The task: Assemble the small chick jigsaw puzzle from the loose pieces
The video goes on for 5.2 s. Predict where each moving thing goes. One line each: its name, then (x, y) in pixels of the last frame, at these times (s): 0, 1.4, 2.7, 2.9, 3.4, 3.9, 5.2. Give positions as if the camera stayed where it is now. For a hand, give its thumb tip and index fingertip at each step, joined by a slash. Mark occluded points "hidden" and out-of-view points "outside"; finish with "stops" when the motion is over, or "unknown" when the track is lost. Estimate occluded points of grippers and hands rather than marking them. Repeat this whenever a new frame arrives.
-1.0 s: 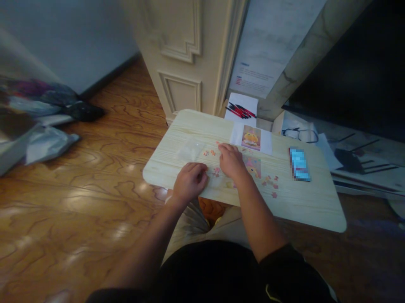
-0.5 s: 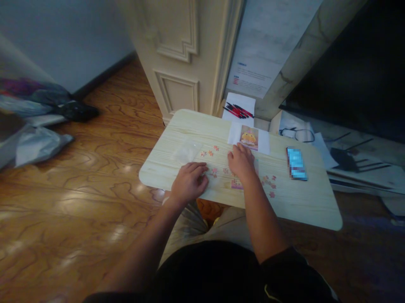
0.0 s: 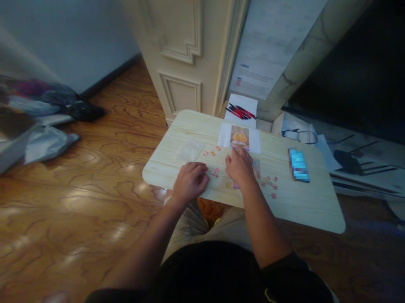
white reference sheet with chick picture: (240, 137) (254, 142) stops
left hand: (205, 175)/(208, 171) (223, 178)/(223, 172) (237, 193)/(241, 179) (239, 196)/(243, 177) (234, 192)/(236, 187) (212, 182)/(214, 179) (238, 191)/(240, 187)
right hand: (228, 156)/(231, 151) (252, 157)/(253, 151) (252, 183)/(244, 179) (254, 183)/(246, 180) (247, 168)/(243, 166) (231, 157)/(229, 157) (250, 181)/(246, 181)

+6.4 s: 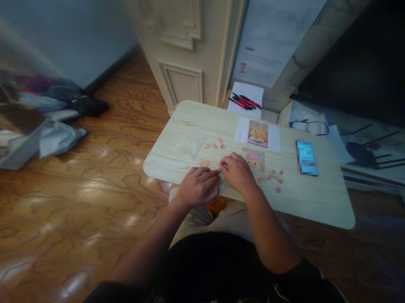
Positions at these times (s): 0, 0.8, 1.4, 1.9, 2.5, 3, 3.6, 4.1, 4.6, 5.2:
small orange-pink jigsaw piece: (220, 141) (220, 141) (220, 141) (222, 146) (246, 152) (260, 168) (254, 167) (244, 167) stops
left hand: (216, 187)/(222, 180) (216, 181)/(217, 169) (216, 166)/(213, 149) (216, 164)/(213, 149) (226, 174)/(229, 163) (248, 198)/(251, 195) (243, 186)/(244, 183) (240, 183)/(243, 180) stops
right hand: (222, 165)/(221, 166) (217, 159)/(211, 150) (225, 154)/(218, 144) (226, 146)/(226, 146) (247, 156)/(244, 155) (264, 172)/(260, 168) (257, 172)/(254, 169) (251, 168)/(244, 167) stops

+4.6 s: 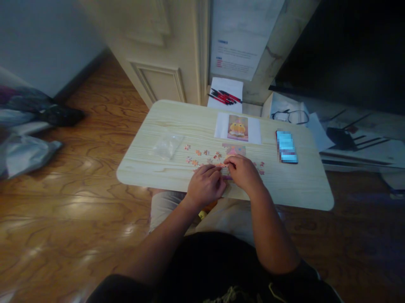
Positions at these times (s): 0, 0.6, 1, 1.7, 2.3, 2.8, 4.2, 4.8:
small orange-pink jigsaw piece: (224, 165) (224, 166) (240, 163) (256, 165) hidden hidden hidden hidden
left hand: (221, 180)/(223, 179) (222, 179)/(224, 178) (224, 180)/(226, 174) (227, 183)/(230, 172) (228, 188)/(235, 176) (228, 190)/(237, 180) (229, 191)/(236, 180) (231, 192)/(236, 178)
right hand: (231, 164)/(223, 164) (230, 165)/(223, 164) (244, 167)/(238, 165) (262, 169)/(256, 167) (244, 174)/(242, 170) (248, 176)/(246, 174) (251, 166)/(248, 166) (249, 170)/(246, 168)

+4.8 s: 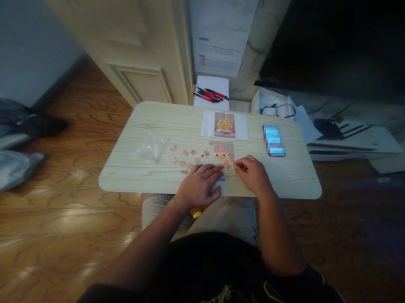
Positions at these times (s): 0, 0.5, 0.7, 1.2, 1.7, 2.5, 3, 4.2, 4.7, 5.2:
small peach jigsaw piece: (234, 164) (229, 165) (228, 165) (228, 164) (229, 163) (230, 160) (227, 159) (232, 158) stops
left hand: (220, 190)/(224, 176) (219, 189)/(223, 175) (219, 189)/(223, 176) (219, 189)/(224, 174) (221, 190)/(225, 173) (225, 180)/(226, 162) (225, 180)/(226, 163) (224, 180)/(227, 161) (225, 184)/(231, 164) (224, 180)/(232, 164)
right hand: (237, 166)/(234, 165) (231, 166)/(229, 169) (231, 166)/(229, 168) (231, 166)/(229, 167) (232, 164)/(230, 166) (234, 160)/(229, 160) (231, 159)/(226, 159) (235, 157)/(233, 156) stops

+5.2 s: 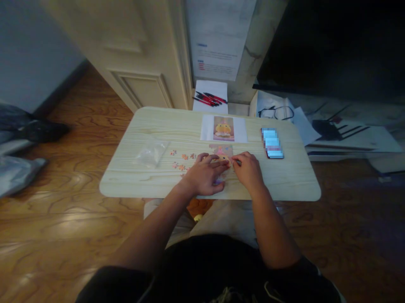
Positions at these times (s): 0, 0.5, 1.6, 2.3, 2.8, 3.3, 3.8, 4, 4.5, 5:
small peach jigsaw piece: (230, 161) (228, 163) (228, 164) (223, 166) (221, 166) (222, 165) (229, 164) (229, 163) (228, 163) hidden
left hand: (223, 184)/(231, 167) (216, 181)/(219, 171) (217, 182)/(219, 170) (211, 172)/(213, 165) (213, 167)/(211, 168) (215, 168)/(212, 169) (220, 178)/(224, 173) (221, 178)/(223, 173) (223, 181)/(225, 171) (222, 181)/(224, 171)
right hand: (235, 160)/(231, 159) (232, 162)/(230, 160) (232, 161)/(232, 161) (226, 167)/(223, 166) (223, 167)/(222, 167) (225, 166)/(224, 168) (234, 160)/(232, 157) (232, 163)/(230, 159) (232, 163)/(229, 159) (244, 160)/(239, 157)

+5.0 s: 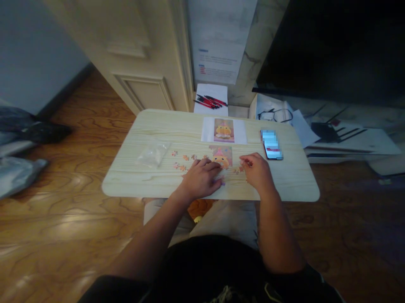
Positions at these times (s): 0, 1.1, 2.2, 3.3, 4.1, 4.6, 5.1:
right hand: (243, 161)/(238, 158) (242, 169)/(239, 169) (241, 170)/(240, 168) (236, 172)/(235, 172) (247, 162)/(245, 159) (247, 162)/(243, 162) (246, 163)/(244, 164)

